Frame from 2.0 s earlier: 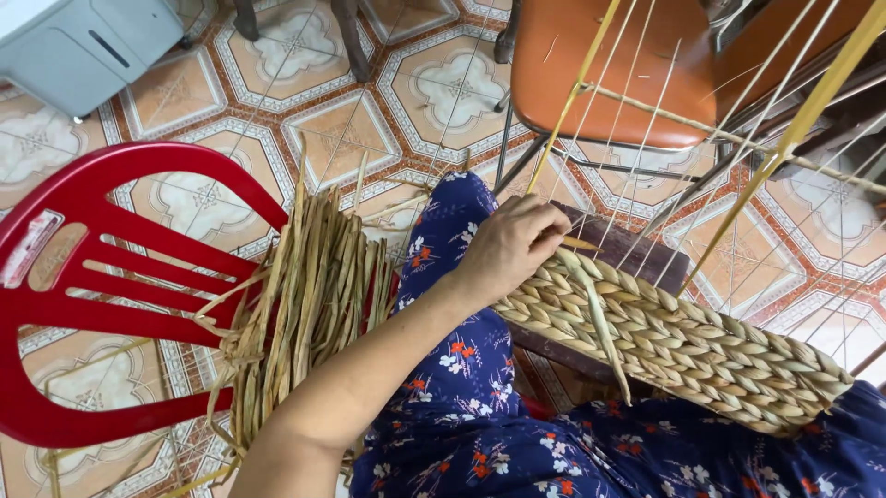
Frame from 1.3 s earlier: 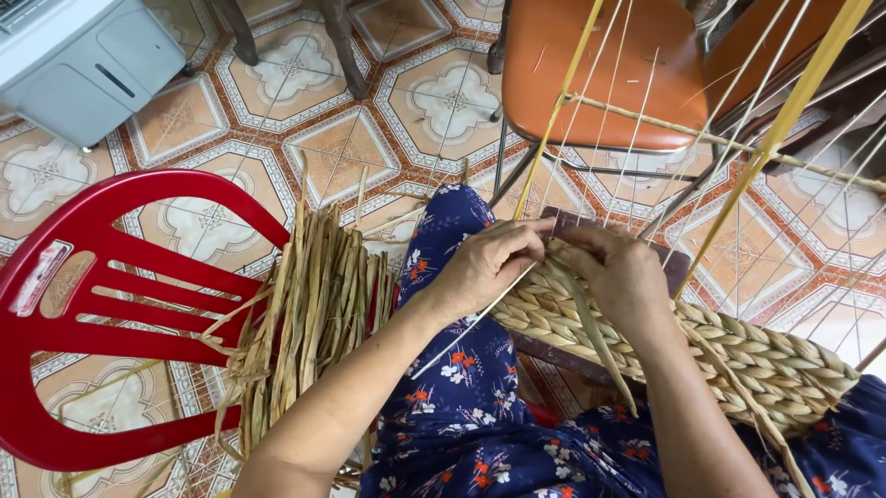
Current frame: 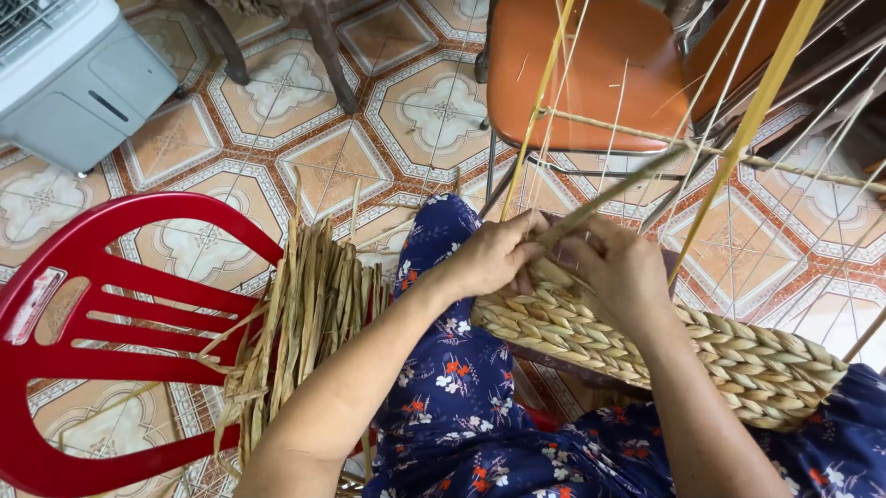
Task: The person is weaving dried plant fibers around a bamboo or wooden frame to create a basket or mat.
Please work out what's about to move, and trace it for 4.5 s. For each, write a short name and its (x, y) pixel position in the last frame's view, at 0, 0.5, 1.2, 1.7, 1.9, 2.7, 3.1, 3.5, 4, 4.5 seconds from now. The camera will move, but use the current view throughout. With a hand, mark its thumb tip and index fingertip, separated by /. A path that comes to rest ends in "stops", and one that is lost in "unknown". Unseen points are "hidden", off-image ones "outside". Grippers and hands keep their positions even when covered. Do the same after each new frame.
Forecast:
short greenish dried fiber strand: (609, 194) (602, 267) (647, 267) (598, 257) (691, 283) (632, 293) (606, 298) (617, 318) (623, 318) (625, 262)
long tan dried fiber strand: (690, 398) (633, 378) (717, 363) (795, 350) (761, 298) (693, 353) (709, 334) (779, 414) (639, 292) (784, 442)
left hand: (543, 245)/(544, 243) (563, 256)/(578, 247) (562, 241)/(562, 237) (573, 258)/(556, 262) (569, 252)/(564, 247) (562, 262)/(568, 260) (560, 267)/(561, 260) (571, 267)/(582, 261) (563, 251)/(562, 237) (602, 272)/(587, 273)
right hand: (573, 248)/(578, 238) (620, 277)/(640, 267) (569, 289)/(578, 270) (606, 272)/(612, 259) (579, 294)/(590, 264) (581, 255)/(589, 245) (642, 233)/(640, 232) (650, 290)/(649, 258) (647, 308)/(660, 296) (641, 281)/(642, 265)

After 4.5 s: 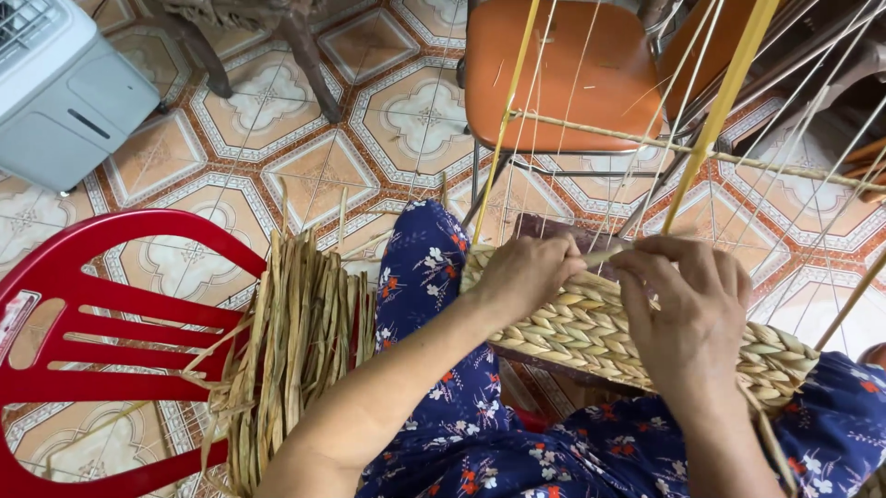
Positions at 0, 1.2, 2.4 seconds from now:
short greenish dried fiber strand: (604, 256) (608, 274) (619, 309)
long tan dried fiber strand: (761, 422) hidden (808, 288)
left hand: (584, 267)/(570, 268) (557, 245)/(559, 235) (592, 259)/(592, 263)
right hand: (618, 273)/(618, 257) (631, 309)/(653, 300) (668, 286)/(689, 230)

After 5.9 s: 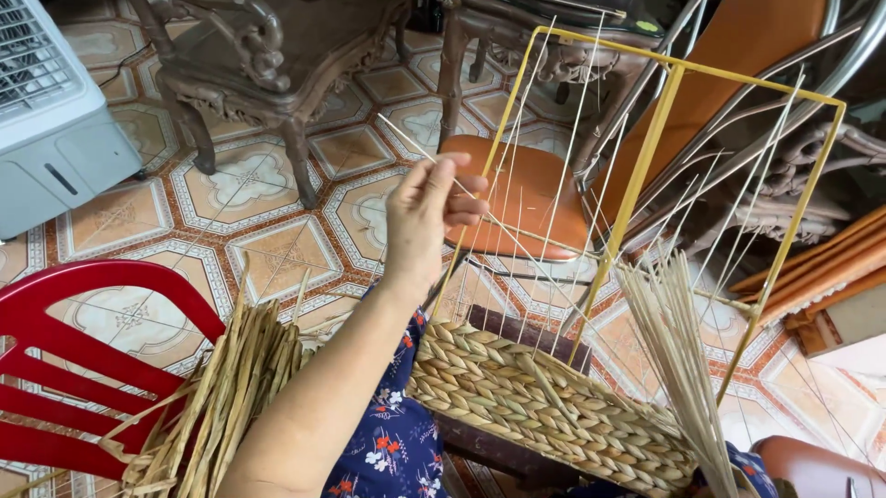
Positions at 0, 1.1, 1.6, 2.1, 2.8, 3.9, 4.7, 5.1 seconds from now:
thin bamboo stick: (478, 208) (482, 335) (497, 335) (493, 341) (465, 212) (619, 320) (564, 330) hidden
thin bamboo stick: hidden (561, 219) (561, 208) (539, 203) (499, 181) (640, 303) (602, 294) (613, 266)
left hand: (447, 168)/(468, 165) (560, 202)/(572, 202) (554, 221)/(554, 226) (542, 212)/(547, 218) (445, 136)/(452, 140) (564, 370)/(561, 363) (515, 375)/(524, 380) (424, 274)/(481, 291)

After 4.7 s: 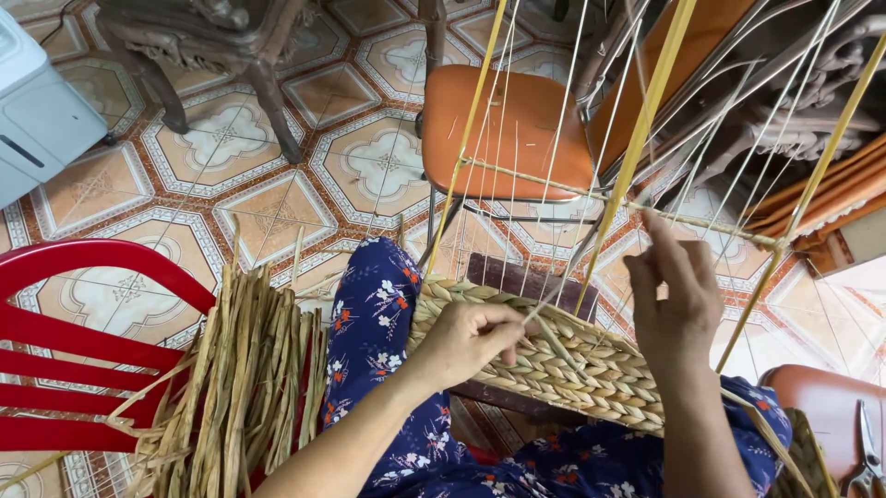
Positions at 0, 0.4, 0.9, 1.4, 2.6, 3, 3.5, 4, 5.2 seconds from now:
short greenish dried fiber strand: (556, 344) (556, 344) (556, 344) (556, 344) (556, 344) (556, 344) (556, 344) (556, 344) (570, 328)
thin bamboo stick: (568, 277) hidden hidden hidden (633, 232) (616, 224) (614, 189) (600, 205) (574, 212)
thin bamboo stick: (609, 235) (622, 203) hidden hidden hidden hidden hidden hidden hidden
left hand: (517, 328)/(527, 332) (400, 232)/(468, 246) (626, 298)/(643, 237) (620, 296)/(653, 267) (593, 299)/(602, 298) (587, 308)/(591, 312) (570, 300)/(575, 304) (561, 297)/(567, 293) (557, 289)/(550, 285)
right hand: (645, 253)/(662, 218) (717, 206)/(708, 209) unknown

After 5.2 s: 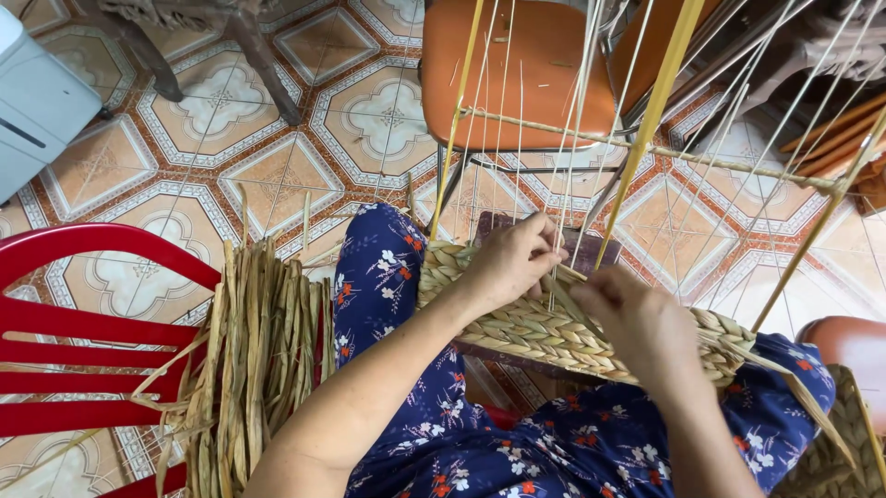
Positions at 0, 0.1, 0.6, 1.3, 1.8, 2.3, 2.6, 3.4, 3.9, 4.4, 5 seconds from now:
partly woven basket on yellow frame: (581, 315) (584, 315) (587, 318) (581, 315) (580, 313) (577, 310) (556, 305) (549, 307) (558, 323) (591, 307) (588, 309)
short greenish dried fiber strand: (570, 297) (573, 287) (597, 257) hidden hidden hidden hidden hidden hidden hidden hidden
long tan dried fiber strand: (755, 360) (755, 360) (755, 360) (744, 390) (736, 393) (715, 387) (591, 290) (586, 292) (733, 416) (726, 376) (751, 388)
long pale dried fiber strand: hidden hidden hidden hidden hidden hidden hidden (274, 356) (331, 263) (600, 277) (758, 356)
thin bamboo stick: (572, 166) (575, 165) (581, 164) (606, 179) (587, 154) (580, 178) stops
left hand: (561, 252)/(553, 248) (559, 249)/(554, 240) (563, 268)/(564, 267) (576, 261)/(586, 258) (562, 245)/(570, 238) (416, 237)/(423, 221) (286, 287)/(286, 284) (280, 260)/(280, 255) (532, 270)/(536, 259) (573, 267)/(570, 256) (560, 274)/(554, 267)
right hand: (586, 286)/(598, 279) (574, 317)/(584, 305) (628, 253)/(613, 239) (603, 286)/(613, 278) (601, 291)/(610, 289) (610, 291)/(611, 283) (622, 283)/(625, 287) (618, 286)/(620, 284) (629, 297)/(639, 252) (658, 323)/(670, 284) (589, 278)/(591, 259)

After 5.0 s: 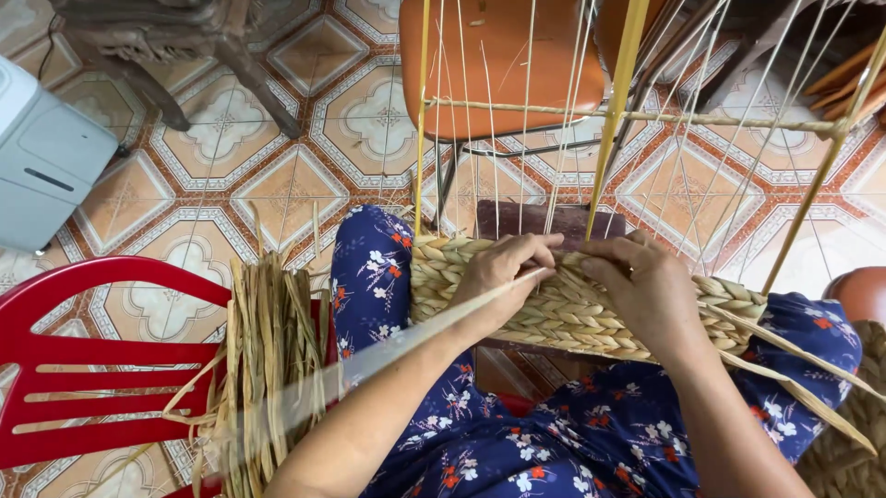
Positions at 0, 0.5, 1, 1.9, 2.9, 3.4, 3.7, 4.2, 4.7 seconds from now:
long tan dried fiber strand: (748, 367) (741, 379) (762, 300) (727, 216) (710, 260) (801, 298) (770, 315) (766, 321) (789, 335)
long pale dried fiber strand: (761, 332) (764, 341) (781, 372) (770, 374) (660, 358) (682, 365) (687, 374) (745, 415) (797, 295)
left hand: (552, 266)/(545, 260) (566, 253)/(552, 241) (583, 273)/(581, 268) (572, 257)/(579, 257) (560, 232)/(555, 228) (564, 239)/(556, 234) (567, 241)/(560, 240) (576, 260)/(598, 248) (570, 261)/(585, 266)
right hand: (583, 268)/(584, 248) (576, 281)/(598, 268) (614, 266)/(614, 246) (608, 233)/(602, 203) (757, 278)/(743, 283) (856, 308)/(850, 303) outside (594, 316)/(612, 281) (648, 269)/(655, 257)

